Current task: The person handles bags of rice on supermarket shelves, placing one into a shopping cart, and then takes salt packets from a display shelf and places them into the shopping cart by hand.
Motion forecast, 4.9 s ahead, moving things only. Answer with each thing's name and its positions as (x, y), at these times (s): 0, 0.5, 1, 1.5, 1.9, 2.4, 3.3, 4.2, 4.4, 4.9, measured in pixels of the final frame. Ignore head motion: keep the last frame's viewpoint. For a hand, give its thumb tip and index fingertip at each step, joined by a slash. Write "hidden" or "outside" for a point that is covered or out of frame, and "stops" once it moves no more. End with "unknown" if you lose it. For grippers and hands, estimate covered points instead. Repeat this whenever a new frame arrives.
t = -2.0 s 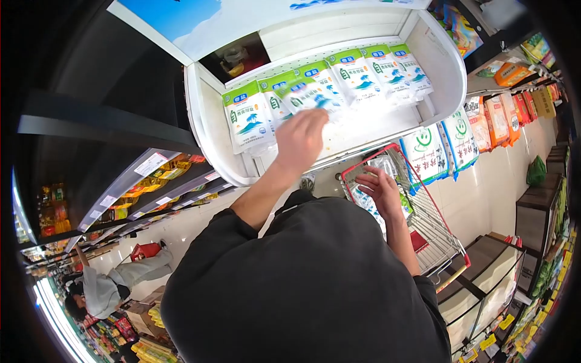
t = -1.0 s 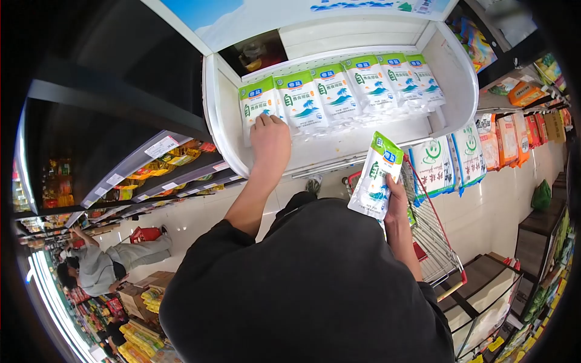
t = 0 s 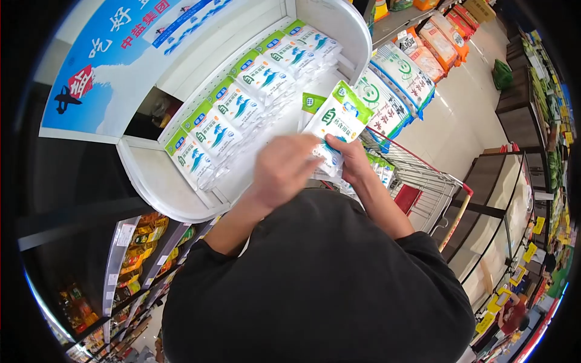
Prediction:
green and white salt packet: (337, 125) (317, 155) (309, 158) (307, 160) (310, 156) hidden hidden hidden hidden hidden
green and white salt packet: (312, 111) (288, 143) (281, 142) (273, 141) hidden hidden hidden hidden hidden hidden
green and white salt packet: (212, 130) (212, 130) (212, 130) (210, 129) (243, 112) (348, 160) (345, 166) hidden hidden hidden
left hand: (318, 158)/(316, 142) (307, 143)/(294, 126) (294, 162)/(291, 141) (226, 145)/(217, 131) (240, 149)/(238, 135) (306, 161)/(311, 143) (298, 144)/(305, 127) (278, 93)/(265, 75) (279, 92)/(266, 75) (273, 100)/(264, 85)
right hand: (329, 136)/(325, 127) (313, 164)/(312, 145) (309, 159)/(308, 145) (305, 160)/(304, 146) (327, 139)/(309, 140) (355, 153)/(348, 150) (351, 173)/(353, 170) (358, 168)/(354, 166) (352, 158)/(348, 155) (335, 145)/(326, 145)

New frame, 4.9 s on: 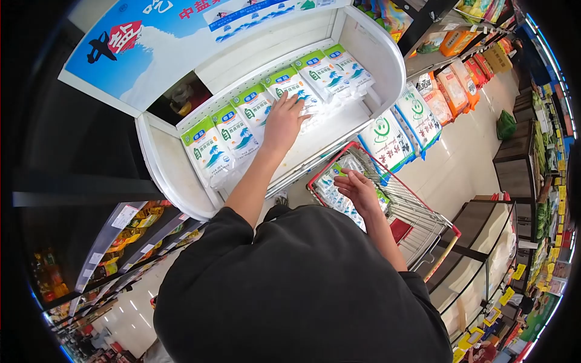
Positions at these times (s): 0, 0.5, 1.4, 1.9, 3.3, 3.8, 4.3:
green and white salt packet: (290, 92) (334, 143) (371, 195) (366, 188) (356, 188) (355, 188) hidden
green and white salt packet: (323, 75) (323, 75) (321, 73) (379, 121) (375, 199) (375, 197) (400, 197)
green and white salt packet: (350, 68) (350, 68) (350, 68) (350, 68) (348, 67) (340, 51) (385, 185)
left hand: (306, 117)/(301, 100) (325, 163)/(334, 152) (330, 95)/(326, 85) (353, 148)/(366, 138) (365, 90)/(358, 81) (341, 54)/(335, 47) (371, 216)/(384, 202)
right hand: (353, 172)/(343, 170) (379, 164)/(341, 166) (379, 196)/(372, 185) (407, 182)/(377, 168) (373, 206)/(373, 193) (374, 203)/(375, 192) (389, 195)/(385, 182)

